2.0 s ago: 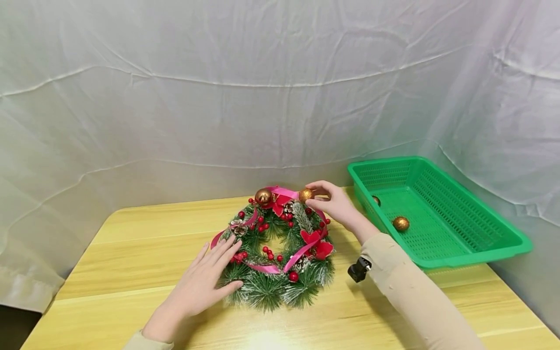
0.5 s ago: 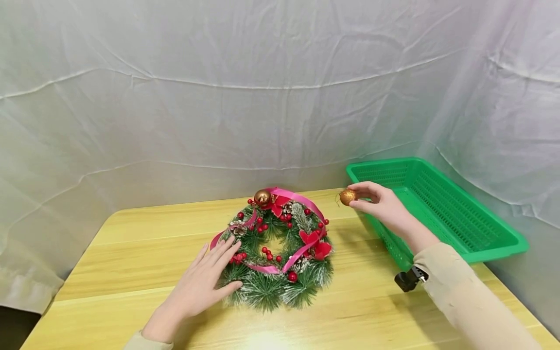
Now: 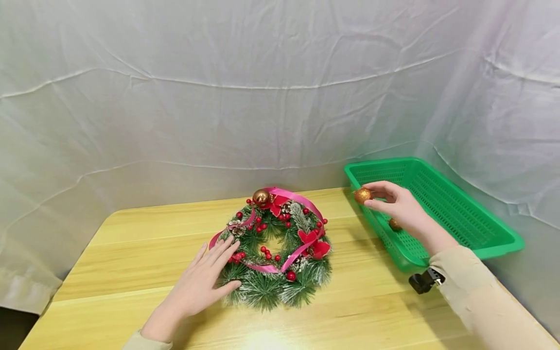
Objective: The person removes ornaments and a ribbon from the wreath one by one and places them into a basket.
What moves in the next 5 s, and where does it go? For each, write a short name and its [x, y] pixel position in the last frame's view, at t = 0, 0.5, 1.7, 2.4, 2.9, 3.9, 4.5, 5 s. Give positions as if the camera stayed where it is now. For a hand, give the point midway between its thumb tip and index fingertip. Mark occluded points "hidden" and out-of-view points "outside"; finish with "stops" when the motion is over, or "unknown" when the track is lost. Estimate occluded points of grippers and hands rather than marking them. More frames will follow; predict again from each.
small glittery gold ball ornament: [362, 195] [379, 191] [433, 197] [434, 215] [434, 219] [408, 235] stops
right hand: [366, 195] [382, 189] [436, 197] [437, 215] [438, 217] [436, 218] [427, 205] [404, 189]

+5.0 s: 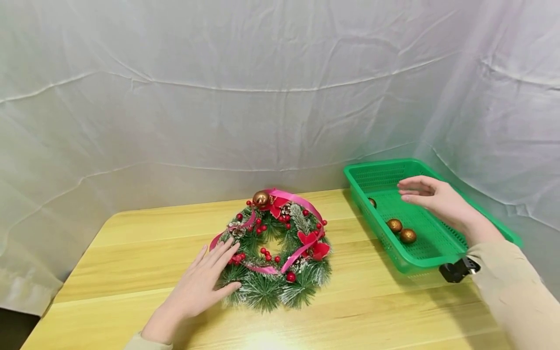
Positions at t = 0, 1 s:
right hand: [403, 190] [353, 172]

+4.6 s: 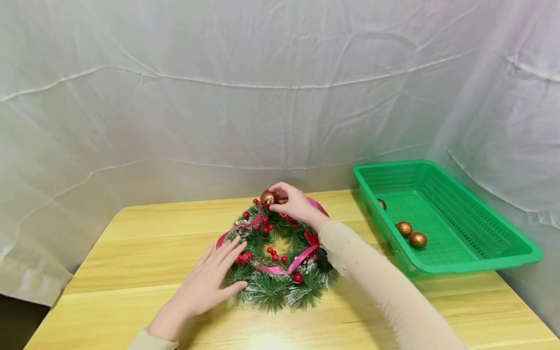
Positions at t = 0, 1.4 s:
large shiny gold ball ornament: [269, 198] [280, 191]
right hand: [270, 199] [280, 191]

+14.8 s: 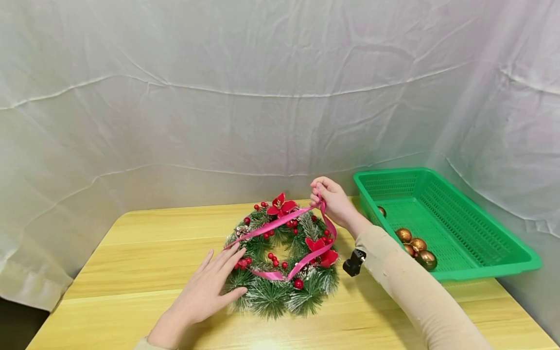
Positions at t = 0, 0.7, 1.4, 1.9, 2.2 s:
pink satin ribbon: [314, 205] [305, 218] [300, 215] [306, 202] [313, 190]
right hand: [316, 186] [301, 209] [301, 216] [308, 206] [316, 195]

